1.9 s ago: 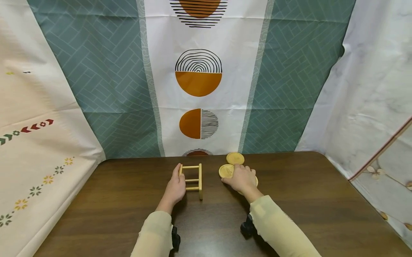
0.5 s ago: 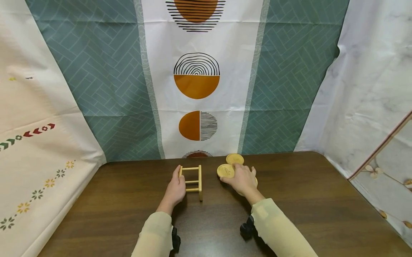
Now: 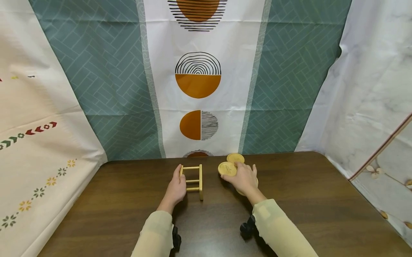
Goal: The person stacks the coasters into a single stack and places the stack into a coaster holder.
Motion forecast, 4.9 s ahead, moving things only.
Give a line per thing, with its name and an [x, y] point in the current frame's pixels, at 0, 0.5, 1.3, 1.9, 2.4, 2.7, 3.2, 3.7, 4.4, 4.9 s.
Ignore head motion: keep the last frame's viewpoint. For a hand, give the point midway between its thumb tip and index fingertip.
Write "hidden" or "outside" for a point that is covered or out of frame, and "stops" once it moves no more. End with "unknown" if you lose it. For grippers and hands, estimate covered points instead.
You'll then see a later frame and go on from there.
round wooden coaster: [227, 169] [229, 166] [233, 167] [237, 172] [241, 174] [243, 175] [245, 178] stops
right hand: [227, 169] [228, 167] [233, 167] [236, 171] [240, 174] [242, 175] [244, 178] stops

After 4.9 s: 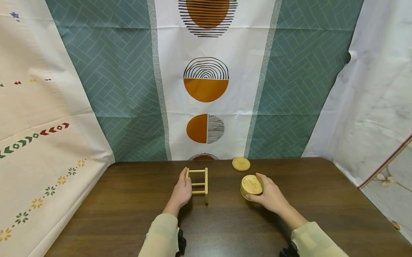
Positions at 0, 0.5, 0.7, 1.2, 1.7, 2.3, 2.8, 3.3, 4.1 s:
round wooden coaster: [241, 164] [241, 164] [241, 164] [241, 164] [241, 164] [241, 164] [241, 164] [239, 163] [234, 169]
right hand: [250, 185] [250, 183] [248, 180] [244, 173] [239, 167] [234, 162] [231, 163] [231, 169] [230, 171]

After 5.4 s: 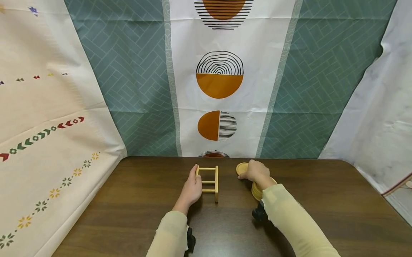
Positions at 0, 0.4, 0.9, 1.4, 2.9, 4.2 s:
right hand: [242, 175] [243, 174] [243, 169] [244, 163] [248, 175] [249, 165]

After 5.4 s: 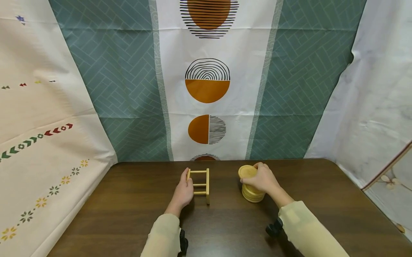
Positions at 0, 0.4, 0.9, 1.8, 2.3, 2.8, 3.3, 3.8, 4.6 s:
round wooden coaster: [248, 172] [251, 174] [252, 176] [255, 182] [255, 183] [255, 183] [255, 183] [255, 183] hidden
left hand: [187, 173] [187, 173] [187, 173] [187, 173] [187, 172] [188, 171] [196, 168] [219, 167] [242, 179]
right hand: [246, 174] [249, 174] [251, 176] [253, 181] [254, 183] [254, 184] [254, 180] [257, 175] [261, 174]

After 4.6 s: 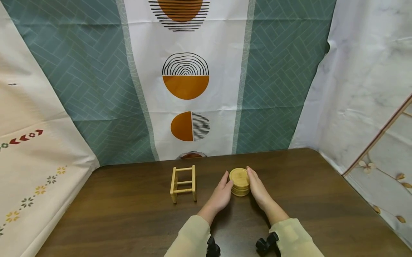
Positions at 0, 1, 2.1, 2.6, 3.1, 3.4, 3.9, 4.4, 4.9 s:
stack of wooden coasters: [240, 182] [240, 182] [240, 182] [239, 182] [235, 184] [231, 184] [231, 184] [237, 184] [238, 185]
left hand: [227, 175] [229, 177] [227, 179] [224, 177] [220, 177] [222, 178] [225, 180] [234, 181] [233, 183]
right hand: [246, 168] [242, 170] [242, 172] [245, 173] [239, 176] [236, 177] [229, 182] [238, 186] [239, 185]

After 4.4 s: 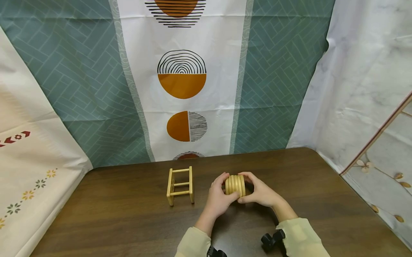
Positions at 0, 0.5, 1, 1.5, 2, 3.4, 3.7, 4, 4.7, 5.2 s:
stack of wooden coasters: [235, 186] [236, 186] [236, 187] [236, 187] [236, 187] [233, 186] [229, 184] [225, 181] [212, 175] [200, 171]
left hand: [232, 183] [231, 185] [232, 188] [233, 187] [235, 188] [231, 188] [227, 186] [223, 184] [210, 177] [199, 173]
right hand: [237, 187] [237, 186] [237, 186] [237, 187] [237, 187] [232, 186] [228, 184] [223, 182] [211, 175] [199, 170]

